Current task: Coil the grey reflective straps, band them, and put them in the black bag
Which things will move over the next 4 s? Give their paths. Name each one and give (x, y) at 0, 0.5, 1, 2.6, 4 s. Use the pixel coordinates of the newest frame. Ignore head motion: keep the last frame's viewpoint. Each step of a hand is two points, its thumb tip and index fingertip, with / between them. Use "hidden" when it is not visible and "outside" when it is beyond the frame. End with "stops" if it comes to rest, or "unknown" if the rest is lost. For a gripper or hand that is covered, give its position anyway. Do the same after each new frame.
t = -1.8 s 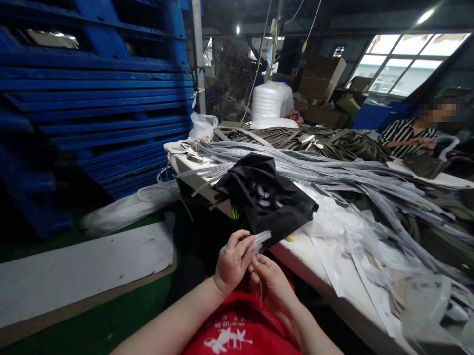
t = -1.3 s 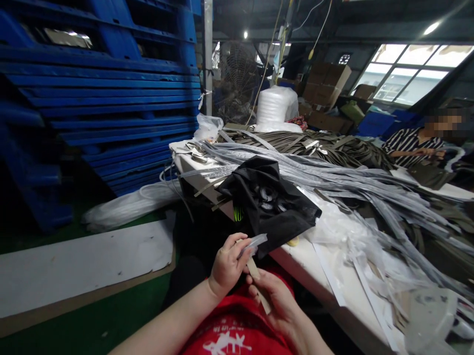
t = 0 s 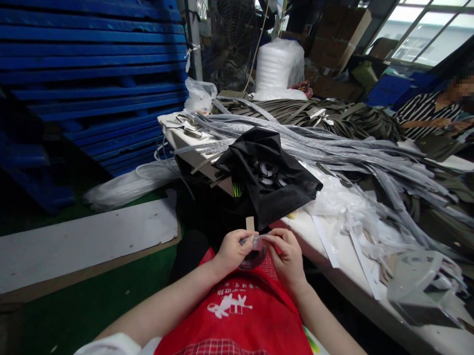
coiled grey reflective strap: (254, 252) (257, 269) (263, 273) hidden (265, 239)
tan and white paper band: (251, 230) (259, 251) (263, 259) hidden (262, 239)
left hand: (255, 236)/(259, 237) (260, 260)/(258, 235) (265, 271)/(265, 239) unknown
right hand: (265, 243)/(259, 239) (259, 251)/(265, 256) (263, 262)/(266, 259) (423, 317)/(415, 324) (254, 238)/(255, 247)

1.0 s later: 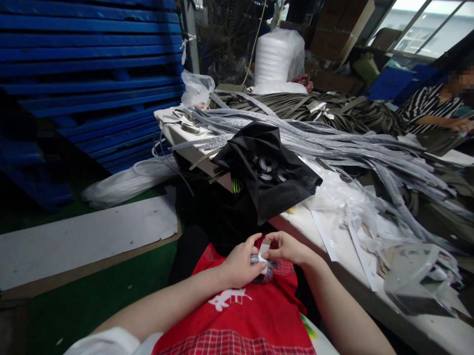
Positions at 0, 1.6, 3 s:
coiled grey reflective strap: (262, 267) hidden (264, 234)
tan and white paper band: (263, 253) hidden (261, 234)
right hand: (262, 256)/(266, 253) (419, 308)/(411, 315) (254, 233)/(255, 242)

